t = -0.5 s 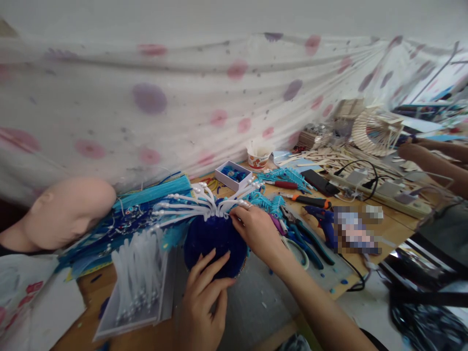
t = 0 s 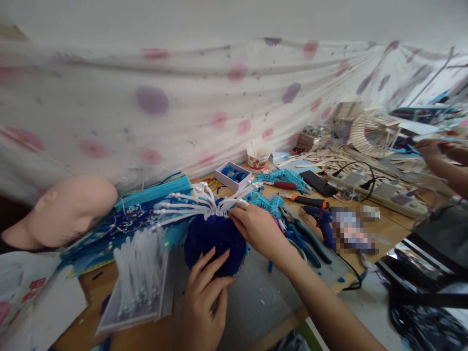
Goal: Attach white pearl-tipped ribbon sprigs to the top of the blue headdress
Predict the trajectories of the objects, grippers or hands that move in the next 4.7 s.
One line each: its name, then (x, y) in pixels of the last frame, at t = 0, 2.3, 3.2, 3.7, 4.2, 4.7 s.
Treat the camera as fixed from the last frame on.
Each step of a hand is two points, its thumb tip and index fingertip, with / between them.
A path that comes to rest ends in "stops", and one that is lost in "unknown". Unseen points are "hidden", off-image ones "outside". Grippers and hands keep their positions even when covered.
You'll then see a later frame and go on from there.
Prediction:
short white ribbon piece: hidden (186, 311) (163, 295) (151, 316) (134, 345) (228, 254)
left hand: (218, 281)/(235, 284) (192, 308)/(199, 314) (174, 301)/(172, 299) (168, 321)/(173, 318) outside (225, 255)/(230, 255)
right hand: (232, 217)/(230, 220) (251, 249)/(244, 250) (240, 287)/(226, 259) (329, 221)/(326, 214) (211, 245)/(203, 240) (342, 211)/(344, 205)

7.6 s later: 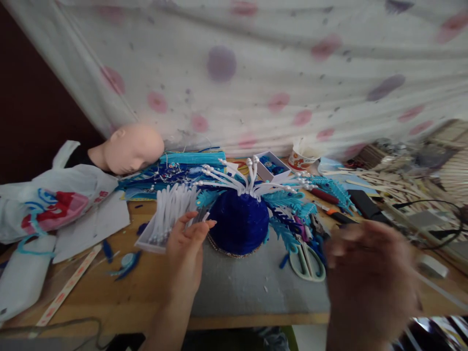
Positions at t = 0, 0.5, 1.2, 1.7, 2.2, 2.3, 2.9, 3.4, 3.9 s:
short white ribbon piece: (205, 216) (220, 228) (239, 226) (255, 222) (250, 232) (257, 230) (242, 225) (234, 239) (240, 239)
left hand: (206, 221)/(194, 215) (218, 234)/(214, 223) (201, 230)/(222, 234) (196, 231)/(214, 231) (183, 237)/(210, 232) (180, 237)/(207, 229) (195, 258)/(209, 231) (195, 264)/(226, 246) (204, 260)/(206, 242)
right hand: (364, 233)/(350, 226) (227, 250)/(227, 236) (232, 234)/(231, 231) (243, 228)/(245, 237) (235, 231)/(239, 233) (238, 230)/(241, 231) (235, 235)/(234, 242) (230, 248)/(226, 257) (234, 252)/(233, 267)

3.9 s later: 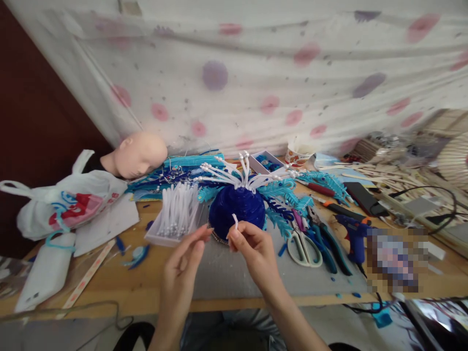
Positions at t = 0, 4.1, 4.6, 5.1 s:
short white ribbon piece: (235, 221) (175, 256) stops
right hand: (229, 230)/(230, 246) (444, 296)/(409, 283) (459, 301)/(428, 281) (451, 285)/(411, 270)

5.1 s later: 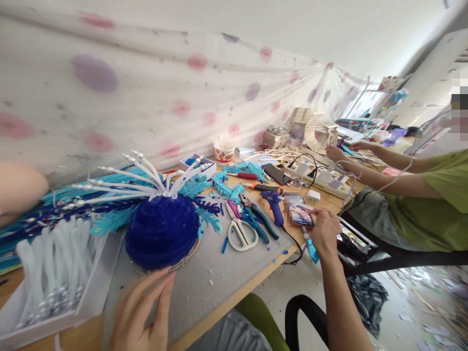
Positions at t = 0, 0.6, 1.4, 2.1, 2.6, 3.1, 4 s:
left hand: (167, 284)/(172, 279) (167, 283)/(170, 282) (176, 274)/(165, 256) (155, 287)/(166, 269) (120, 307)/(149, 282) (59, 269)/(67, 260) (110, 225)/(118, 223)
right hand: (323, 213)/(307, 213) (327, 221)/(313, 221) (322, 214)/(308, 215) (331, 211)/(314, 209) unknown

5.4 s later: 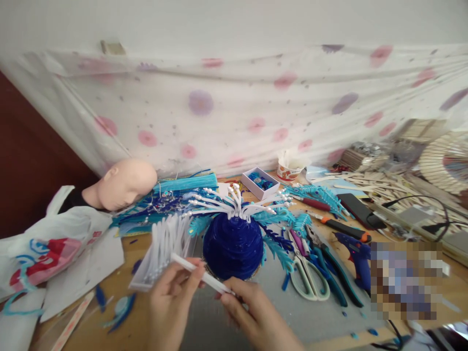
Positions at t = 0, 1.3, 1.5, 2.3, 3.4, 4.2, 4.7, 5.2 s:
white pearl-tipped sprig bunch: (207, 278) (264, 276) (267, 267) (270, 273) (287, 288) (270, 269) (267, 306) (268, 300)
left hand: (199, 263)/(194, 260) (226, 283)/(233, 304) (227, 283)/(235, 295) (226, 276)/(226, 305) (242, 296)/(249, 299) (233, 279)/(236, 305) (230, 276)/(228, 304) (233, 279)/(233, 303)
right hand: (220, 297)/(220, 313) (230, 275)/(234, 295) (226, 270)/(235, 299) (227, 268)/(235, 300) (241, 279)/(260, 306) (230, 275)/(242, 299) (233, 270)/(241, 294) (231, 275)/(242, 297)

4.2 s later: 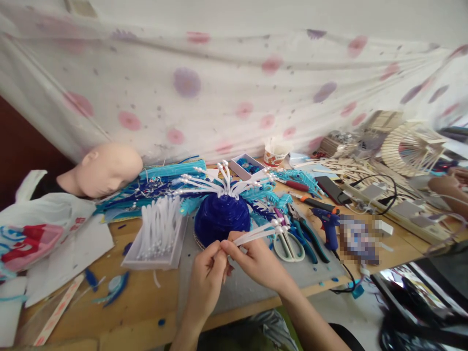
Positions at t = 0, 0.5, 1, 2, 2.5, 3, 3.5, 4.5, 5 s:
white pearl-tipped sprig bunch: (256, 234) (254, 262) (255, 258) (196, 259) (192, 253) (192, 244) (183, 250) (178, 257) (177, 257)
blue hot glue gun: (328, 220) (328, 220) (328, 220) (328, 220) (351, 220) (328, 230) (278, 250) (279, 261) (273, 255)
left hand: (224, 246)/(227, 267) (221, 243)/(220, 266) (224, 246)/(224, 266) (231, 245)/(225, 246) (228, 238)/(226, 244) (219, 235)/(214, 238) (214, 242)/(210, 242) (210, 248)/(205, 249) (207, 248)/(203, 248)
right hand: (221, 240)/(232, 259) (224, 237)/(231, 256) (222, 240)/(232, 259) (324, 230)/(334, 248) (332, 217)/(335, 226) unknown

